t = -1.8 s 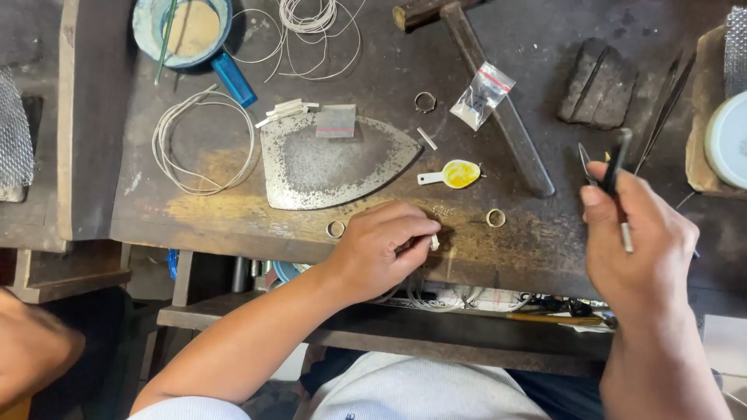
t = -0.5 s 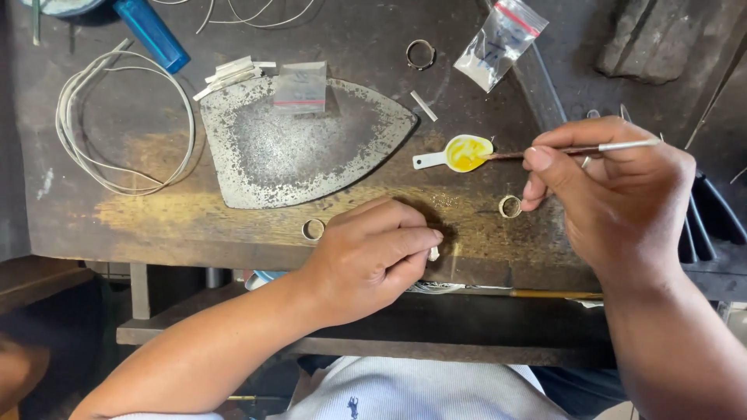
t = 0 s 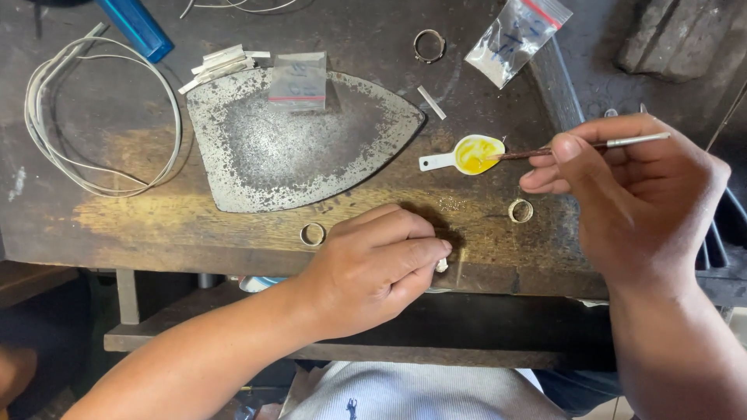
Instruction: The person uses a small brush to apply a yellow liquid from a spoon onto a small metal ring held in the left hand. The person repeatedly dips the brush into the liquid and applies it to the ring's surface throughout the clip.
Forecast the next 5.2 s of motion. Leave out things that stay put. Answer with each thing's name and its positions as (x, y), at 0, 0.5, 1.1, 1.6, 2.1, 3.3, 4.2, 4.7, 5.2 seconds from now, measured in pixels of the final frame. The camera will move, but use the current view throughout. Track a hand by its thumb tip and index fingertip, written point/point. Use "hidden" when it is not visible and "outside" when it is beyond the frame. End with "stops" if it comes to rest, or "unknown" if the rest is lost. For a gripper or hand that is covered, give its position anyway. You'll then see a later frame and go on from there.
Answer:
thin brown brush with silver end: (580, 147) (575, 147) (598, 173) (564, 246) (543, 248) (542, 249) (558, 236) (556, 213) (545, 206)
left hand: (437, 250)/(444, 251) (436, 246)/(444, 251) (437, 248)/(441, 247) (444, 256)/(454, 255) (445, 256)/(452, 257) (444, 254)/(452, 256) (440, 253)/(447, 255) (436, 254)/(436, 257) (439, 262)/(436, 265)
right hand: (560, 132)/(560, 146) (554, 135)/(558, 145) (594, 164)/(587, 169) (569, 250)/(554, 240) (538, 254)/(527, 239) (535, 251)/(525, 236) (560, 239)/(547, 225) (560, 211)/(567, 203) (550, 200)/(552, 195)

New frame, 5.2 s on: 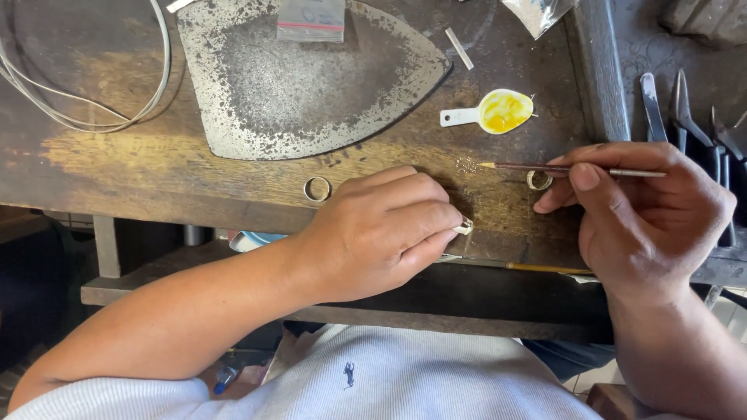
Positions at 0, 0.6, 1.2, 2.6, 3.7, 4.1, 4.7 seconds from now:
thin brown brush with silver end: (572, 169) (568, 171) (563, 171) (586, 180) (556, 213) stops
left hand: (458, 221)/(454, 225) (461, 222)/(454, 226) (459, 222)/(452, 226) (453, 213)/(459, 218) (458, 221)/(468, 223) stops
right hand: (579, 162)/(579, 158) (577, 165)/(580, 161) (571, 163)/(573, 163) (606, 175)/(597, 173) (563, 214)/(560, 196) (568, 226)/(569, 193) (574, 230)/(577, 206)

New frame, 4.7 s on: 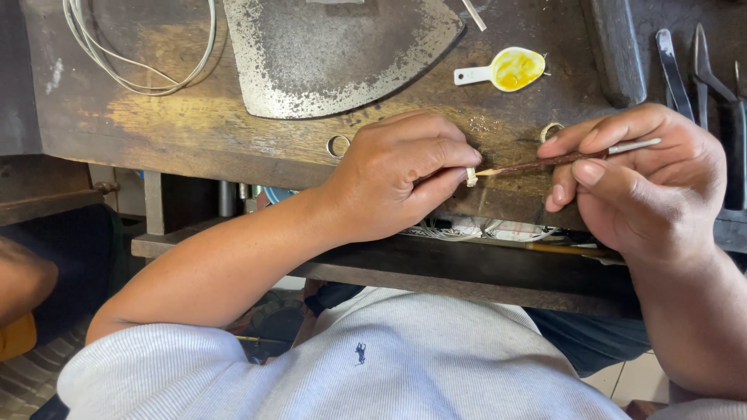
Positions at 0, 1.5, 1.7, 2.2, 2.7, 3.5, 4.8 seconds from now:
small silver ring: (470, 176) (477, 155) stops
right hand: (584, 171)/(587, 148) (597, 157)/(589, 140) stops

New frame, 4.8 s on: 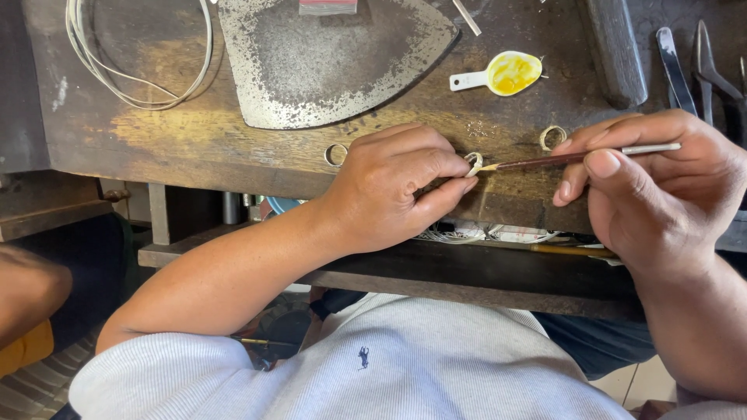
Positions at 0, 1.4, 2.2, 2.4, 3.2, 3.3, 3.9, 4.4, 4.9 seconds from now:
small silver ring: (474, 163) (478, 167) (480, 168) (481, 166) (483, 176) (479, 169) (479, 168) (482, 166) (485, 166)
thin brown brush with silver end: (578, 157) (582, 160) (587, 159) (589, 157) (604, 152) (598, 150) (584, 151) (591, 151) (596, 121)
left hand: (476, 172)/(463, 176) (477, 174)/(467, 174) (476, 174)/(470, 171) (479, 177)/(471, 174) (495, 190)/(484, 197) (488, 182)/(478, 189) (487, 181)/(476, 188) (485, 181)/(476, 181) (483, 177)/(478, 182)
right hand: (597, 158)/(595, 147) (601, 158)/(597, 151) (606, 157)/(597, 152) (607, 151)/(600, 147) (648, 138)/(616, 146) (635, 133)/(610, 147) (611, 141)/(593, 147) (623, 137)/(604, 147) (609, 112)/(601, 117)

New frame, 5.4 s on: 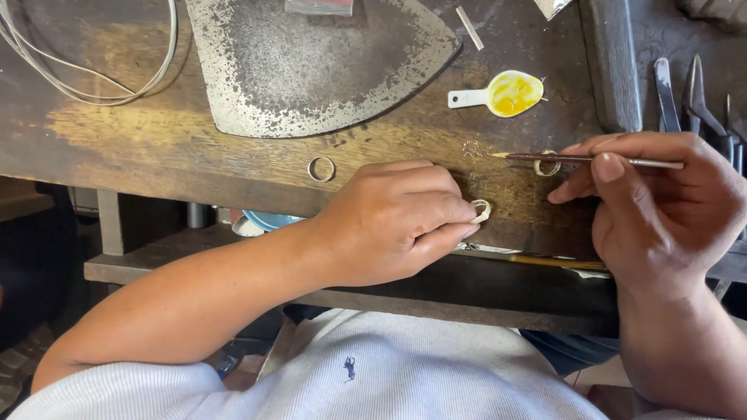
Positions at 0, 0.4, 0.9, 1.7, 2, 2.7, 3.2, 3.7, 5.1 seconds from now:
small silver ring: (480, 211) (480, 201) (479, 197) (479, 193) (479, 192) (479, 192) (479, 192) (479, 193) (485, 198)
thin brown brush with silver end: (586, 160) (585, 162) (591, 167) (585, 187) stops
left hand: (476, 222)/(469, 221) (476, 208)/(471, 216) (478, 208)/(471, 211) (477, 206)/(472, 207) (477, 206)/(471, 210) (478, 207)/(470, 210) (478, 206)/(469, 210) (479, 207)/(470, 211) (477, 205)/(476, 202)
right hand: (603, 158)/(605, 154) (602, 158)/(605, 158) (604, 155)/(592, 160) (608, 185)/(595, 180) (605, 185)/(592, 181) (611, 183)/(597, 181) (614, 187)/(598, 181) (614, 188)/(599, 181) (615, 185)/(604, 181)

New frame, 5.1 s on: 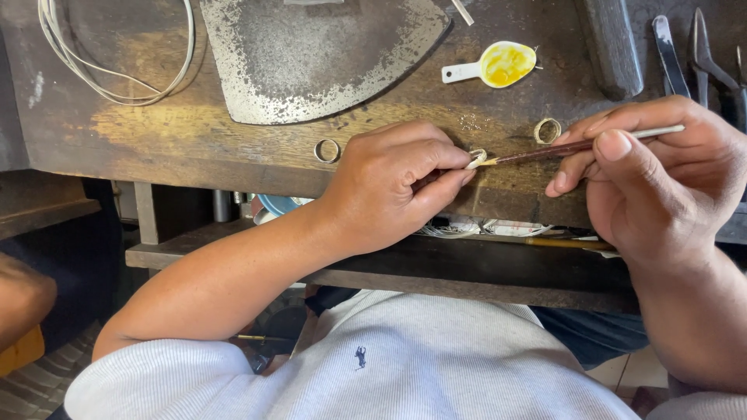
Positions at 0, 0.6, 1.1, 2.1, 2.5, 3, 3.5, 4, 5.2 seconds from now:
small silver ring: (476, 159) (478, 158) (478, 156) (485, 151) (476, 135) (480, 135) (479, 136) (481, 135) (484, 128)
thin brown brush with silver end: (581, 145) (581, 146) (583, 142) (639, 118) (615, 119) (585, 129) (584, 127) (588, 127) outside
left hand: (470, 166)/(468, 164) (471, 169)/(473, 166) (470, 166)/(472, 163) (487, 163)/(479, 164) (485, 150)/(474, 160) (488, 152)/(473, 160) (485, 152)/(475, 160) (488, 152)/(477, 156) (480, 141)/(473, 138)
right hand: (607, 136)/(600, 136) (607, 136)/(597, 136) (606, 134)/(595, 134) (656, 103)/(631, 113) (656, 104)/(627, 118) (622, 120)/(600, 125) (622, 120)/(595, 122) (626, 120)/(596, 122) outside

